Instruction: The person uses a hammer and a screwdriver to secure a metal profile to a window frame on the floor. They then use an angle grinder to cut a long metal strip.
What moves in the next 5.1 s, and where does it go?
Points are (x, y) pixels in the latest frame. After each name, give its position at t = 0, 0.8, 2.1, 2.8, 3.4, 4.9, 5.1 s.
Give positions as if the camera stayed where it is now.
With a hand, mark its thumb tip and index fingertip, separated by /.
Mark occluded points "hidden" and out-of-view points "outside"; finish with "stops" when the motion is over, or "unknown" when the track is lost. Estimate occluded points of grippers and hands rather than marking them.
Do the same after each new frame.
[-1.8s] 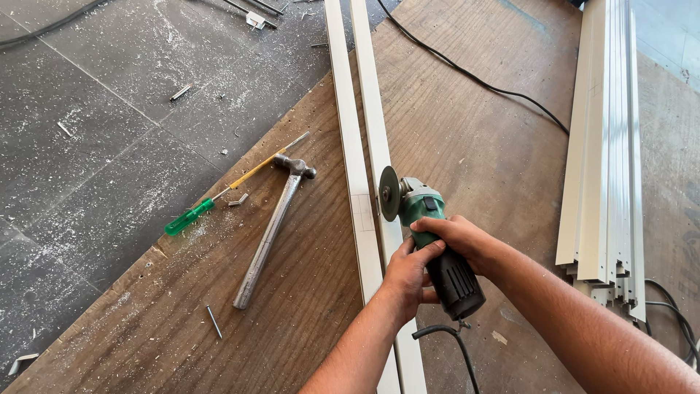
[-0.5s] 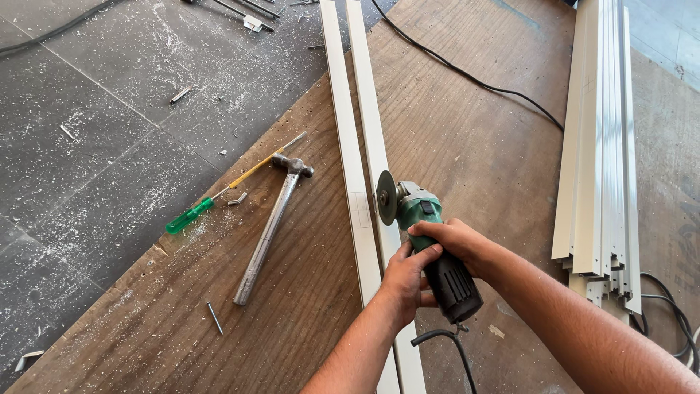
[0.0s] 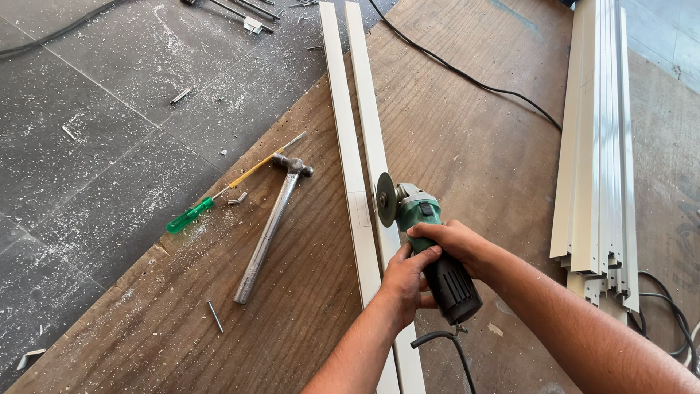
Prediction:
green and black angle grinder: (430, 248) (437, 245) (439, 234) (437, 233) (436, 229) stops
left hand: (437, 249)/(428, 240) (443, 246)/(435, 235) (447, 233)/(438, 228) (443, 231)/(434, 228) (441, 226)/(434, 222) stops
right hand: (414, 231)/(419, 247) (419, 227)/(423, 243) (423, 217)/(427, 232) (421, 215)/(426, 232) (418, 211)/(424, 227) stops

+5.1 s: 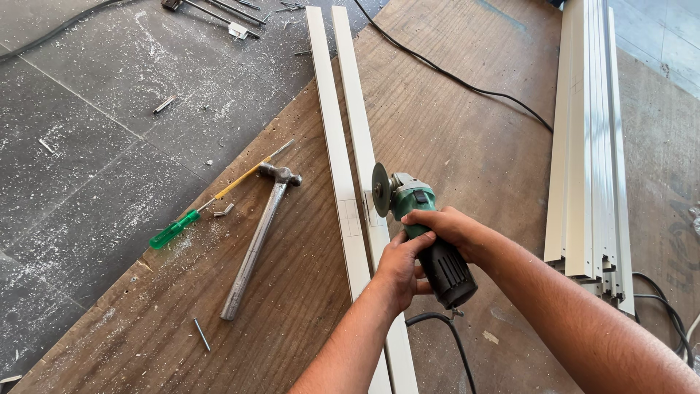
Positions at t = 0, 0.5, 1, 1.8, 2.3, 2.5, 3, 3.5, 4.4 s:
green and black angle grinder: (425, 234) (425, 234) (426, 236) (426, 241) (427, 245) (428, 248) (428, 254) (428, 258) (449, 247)
left hand: (431, 234)/(424, 229) (430, 234)/(424, 230) (431, 237)/(424, 232) (432, 242)/(428, 237) (432, 247)/(428, 240) (433, 250)/(427, 242) (434, 256)/(429, 248) (434, 261)/(431, 253) (457, 255)/(447, 241)
right hand: (408, 218)/(418, 234) (408, 219)/(418, 236) (408, 221)/(421, 237) (409, 227)/(420, 242) (410, 230)/(418, 246) (409, 233)/(418, 247) (410, 240)/(421, 254) (411, 243)/(420, 257) (433, 228)/(432, 247)

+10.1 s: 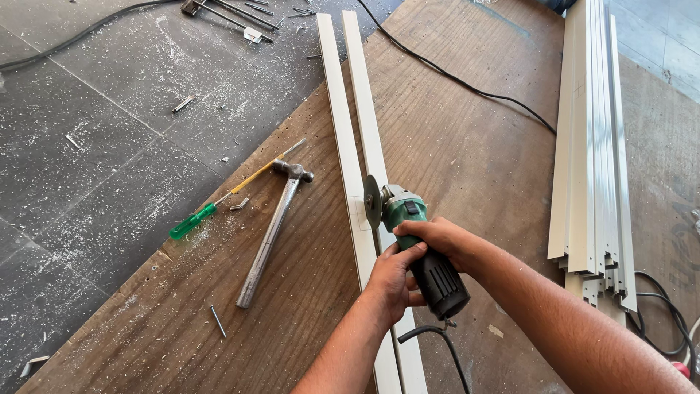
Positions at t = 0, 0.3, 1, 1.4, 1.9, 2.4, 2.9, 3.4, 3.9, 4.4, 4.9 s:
green and black angle grinder: (418, 244) (417, 248) (418, 254) (418, 259) (419, 262) (436, 246) (420, 246) stops
left hand: (422, 244)/(419, 242) (423, 247)/(421, 245) (423, 255)/(420, 250) (423, 260)/(421, 255) (424, 264)/(419, 259) (443, 248)/(433, 236) (426, 245)/(420, 238) stops
right hand: (399, 230)/(409, 245) (400, 233)/(409, 247) (400, 239)/(410, 255) (399, 243)/(408, 258) (399, 247)/(410, 262) (417, 224)/(419, 243) (403, 228)/(408, 245) stops

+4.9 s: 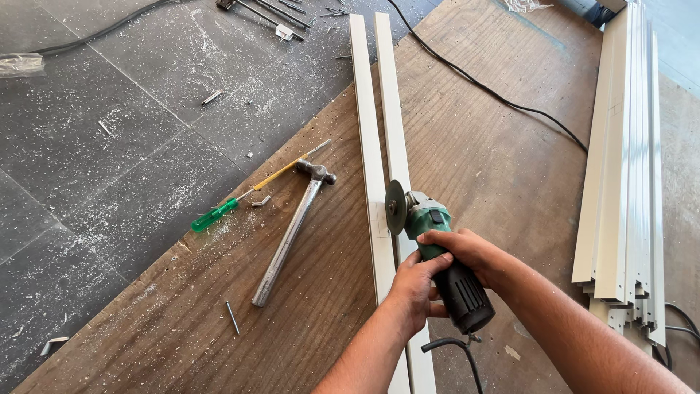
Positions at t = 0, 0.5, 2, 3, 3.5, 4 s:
left hand: (448, 255)/(438, 249) (455, 256)/(444, 246) (461, 265)/(449, 252) (438, 255)/(436, 251) stops
right hand: (422, 236)/(428, 257) (430, 234)/(433, 254) (437, 241)/(433, 259) (415, 237)/(419, 255) stops

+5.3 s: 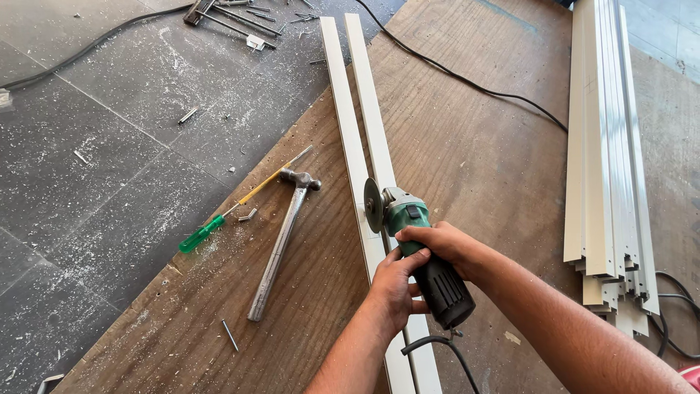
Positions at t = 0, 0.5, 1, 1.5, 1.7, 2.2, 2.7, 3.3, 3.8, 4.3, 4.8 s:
green and black angle grinder: (421, 251) (421, 250) (420, 249) (419, 247) (419, 247) (419, 248) (418, 248) (417, 253) (418, 259) (418, 262) (418, 265)
left hand: (424, 250)/(422, 245) (424, 250)/(420, 245) (423, 248)/(422, 244) (422, 246)/(419, 243) (422, 246)/(419, 243) (422, 247)/(420, 242) (422, 247)/(419, 244) (422, 253)/(420, 248) (423, 259)/(422, 254) (423, 263)/(422, 258) (424, 266)/(423, 260)
right hand: (401, 233)/(407, 249) (401, 234)/(409, 251) (399, 233)/(409, 249) (399, 231)/(409, 248) (400, 231)/(409, 247) (398, 231)/(409, 248) (400, 232)/(411, 247) (399, 236)/(408, 252) (400, 243)/(406, 257) (400, 246)/(407, 260) (401, 249)/(408, 263)

